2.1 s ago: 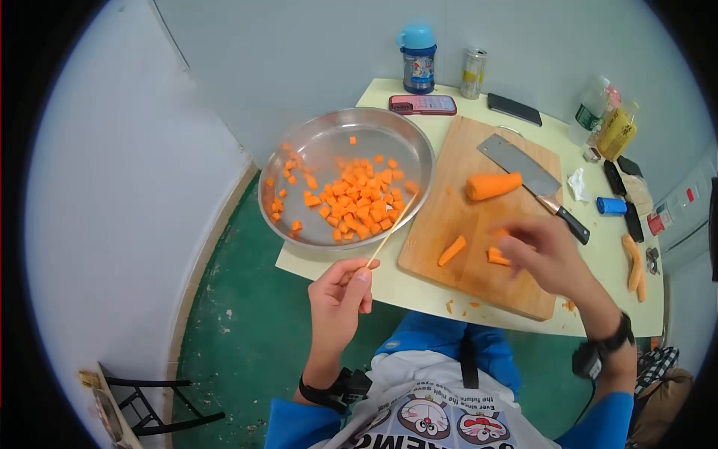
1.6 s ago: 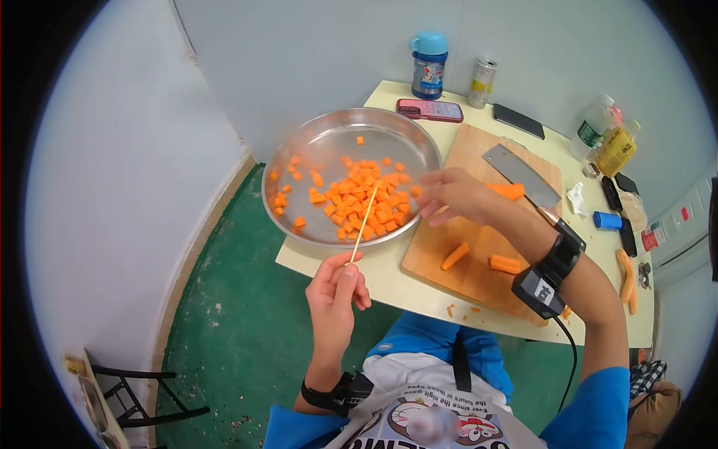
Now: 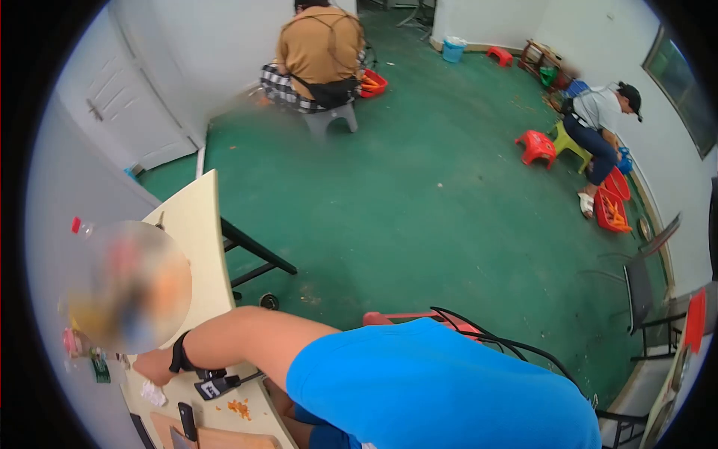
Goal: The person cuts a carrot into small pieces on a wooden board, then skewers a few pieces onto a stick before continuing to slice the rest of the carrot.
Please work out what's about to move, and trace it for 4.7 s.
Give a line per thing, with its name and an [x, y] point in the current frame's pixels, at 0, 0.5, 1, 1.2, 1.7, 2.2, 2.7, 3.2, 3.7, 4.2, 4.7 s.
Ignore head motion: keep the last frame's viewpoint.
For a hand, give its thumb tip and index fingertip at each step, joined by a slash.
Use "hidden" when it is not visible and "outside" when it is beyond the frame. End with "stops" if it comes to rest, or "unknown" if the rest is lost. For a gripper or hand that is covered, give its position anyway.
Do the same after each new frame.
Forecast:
cleaver with black handle: [185, 436] [186, 444] outside [186, 438] [174, 438] outside outside outside outside outside outside

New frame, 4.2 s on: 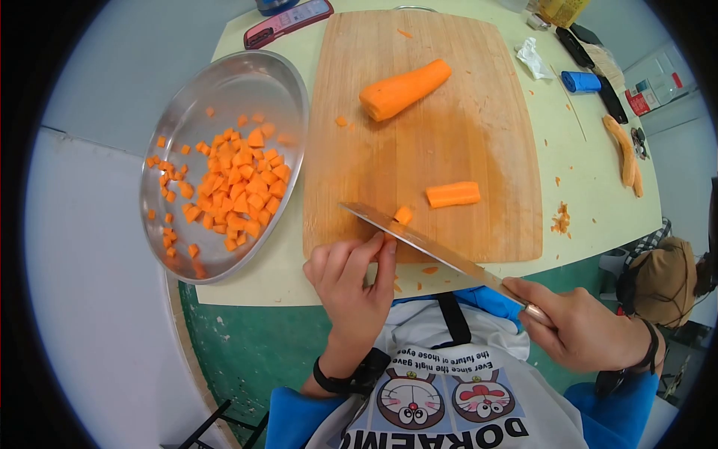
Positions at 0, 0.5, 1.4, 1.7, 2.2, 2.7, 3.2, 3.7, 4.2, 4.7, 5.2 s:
cleaver with black handle: [440, 253] [453, 242] [431, 267] [427, 264] [503, 231] [546, 186] [554, 192] [558, 191] [562, 191] [560, 191] [552, 190]
thin tapered carrot stick: [393, 230] [390, 235] [391, 233] [391, 233] [396, 233] [411, 223] [322, 198] [236, 175] hidden hidden hidden
thick carrot stick: [453, 194] [453, 194] [453, 194] [453, 194] [453, 194] [453, 194] [453, 194] [453, 194] [453, 194] [427, 230] [413, 223]
left hand: [390, 247]/[381, 240] [385, 258]/[372, 247] [382, 259]/[372, 253] [378, 259]/[371, 262] [379, 260]/[371, 255] [418, 230]/[400, 205] [419, 233]/[411, 223] [259, 170]/[241, 165] [444, 216]/[430, 176] [428, 236]/[430, 221] [412, 238]/[404, 216]
right hand: [524, 327]/[511, 290] [530, 333]/[520, 286] [512, 341]/[501, 298] [511, 335]/[503, 301] [563, 335]/[558, 298] [572, 287]/[568, 276] [570, 277]/[573, 295] [575, 274]/[566, 283] [572, 279]/[562, 257] [566, 282]/[559, 255] [565, 279]/[563, 255]

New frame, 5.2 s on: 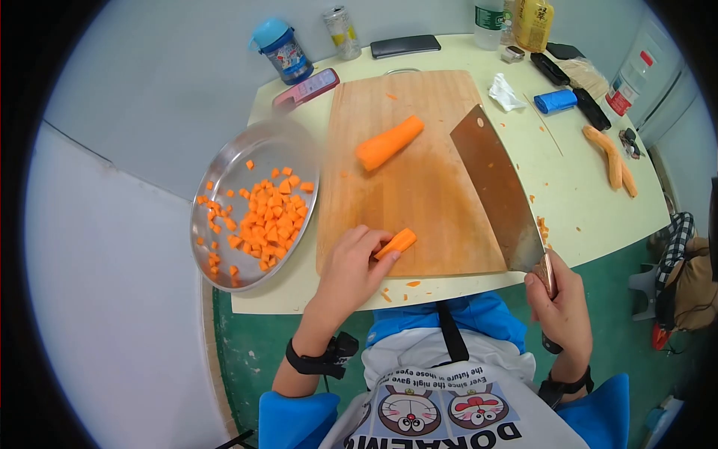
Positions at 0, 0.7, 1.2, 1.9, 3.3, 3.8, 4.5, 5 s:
cleaver with black handle: [505, 202] [452, 235] [436, 233] [432, 255] [428, 250] [428, 249] [408, 228] [415, 245]
left hand: [392, 254]/[386, 238] [393, 262]/[384, 244] [399, 259]/[385, 248] [394, 261]/[383, 254] [397, 264]/[387, 247] [396, 263]/[386, 248] [397, 268]/[383, 247] [391, 270]/[381, 261]
right hand: [529, 279]/[527, 259] [510, 281]/[511, 265] [504, 275]/[500, 263] [499, 287]/[495, 273] [499, 282]/[497, 270] [497, 280]/[501, 273] [482, 267]/[490, 266] [486, 283]/[490, 276]

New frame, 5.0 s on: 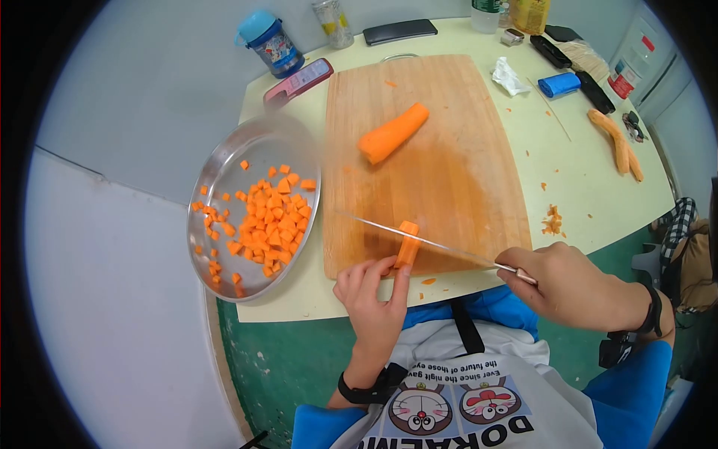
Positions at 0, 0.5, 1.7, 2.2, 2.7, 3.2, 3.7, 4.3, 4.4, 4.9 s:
cleaver with black handle: [432, 244] hidden [435, 251] [437, 239] [420, 262] [424, 263] [424, 260] [448, 195] [458, 208] [482, 180]
left hand: [404, 269]/[394, 260] [399, 263]/[393, 260] [403, 263]/[396, 265] [397, 270]/[388, 265] [395, 269]/[386, 268] [392, 269]/[384, 273] [394, 268]/[386, 273] [390, 268]/[386, 269] [390, 269]/[383, 267] [424, 237]/[399, 217]

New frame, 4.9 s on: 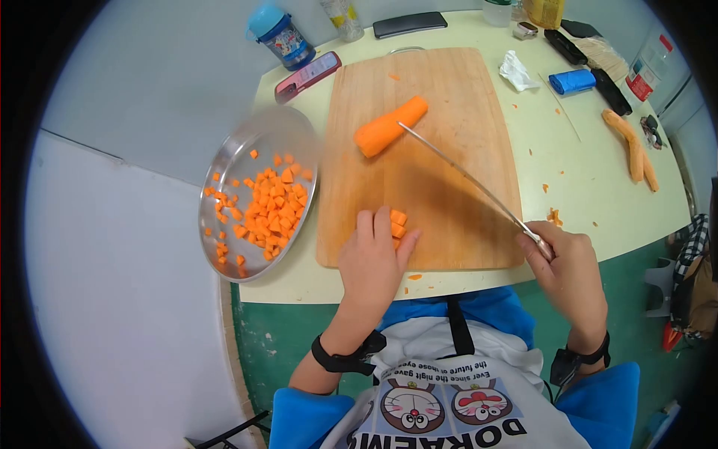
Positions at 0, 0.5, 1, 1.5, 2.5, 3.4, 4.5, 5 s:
cleaver with black handle: [471, 178] [473, 186] [472, 187] [470, 188] [471, 190] [489, 175] [496, 197] [459, 175]
thick carrot stick: [397, 227] [406, 221] [405, 222] [307, 265] [254, 234] hidden hidden hidden
large peeled carrot chunk: [390, 126] [390, 126] [390, 126] [390, 126] [390, 126] [391, 125] [393, 219] [398, 220]
left hand: [412, 233]/[387, 211] [412, 227]/[397, 213] [410, 231]/[395, 216] [292, 240]/[312, 249] [232, 229]/[254, 210] [368, 151]/[350, 123] [393, 246]/[375, 208] [394, 242]/[374, 209]
right hand: [526, 241]/[530, 237] [521, 252]/[527, 240] [520, 258]/[525, 242] [515, 253]/[522, 244] [516, 252]/[524, 244] [534, 254]/[536, 242] [542, 275]/[540, 275] [521, 251]/[523, 255]

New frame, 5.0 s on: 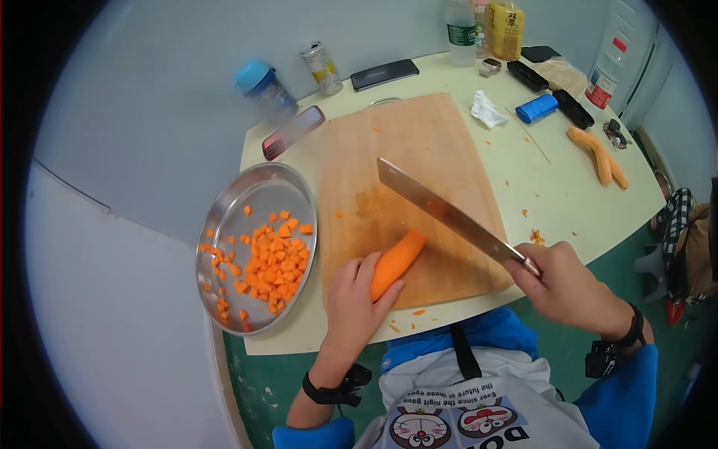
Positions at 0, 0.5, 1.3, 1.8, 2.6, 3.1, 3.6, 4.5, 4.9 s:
cleaver with black handle: [451, 216] [440, 233] [412, 247] [408, 246] [397, 241] [400, 248] [400, 249] [401, 249] [408, 220]
large peeled carrot chunk: [396, 263] [398, 259] [403, 255] [404, 254] [410, 256] [403, 253] [402, 253] [400, 252] [366, 269]
left hand: [397, 282]/[376, 255] [407, 270]/[371, 244] [391, 274]/[372, 262] [392, 275]/[371, 263] [405, 283]/[379, 259] [401, 279]/[377, 257] [402, 279]/[376, 258] [404, 282]/[372, 262] [375, 286]/[347, 266]
right hand: [513, 270]/[515, 273] [503, 283]/[507, 288] [470, 295]/[477, 296] [467, 293]/[475, 293] [456, 287]/[464, 290] [451, 281]/[467, 288] [453, 279]/[470, 287] [452, 274]/[470, 275] [449, 241]/[470, 256]

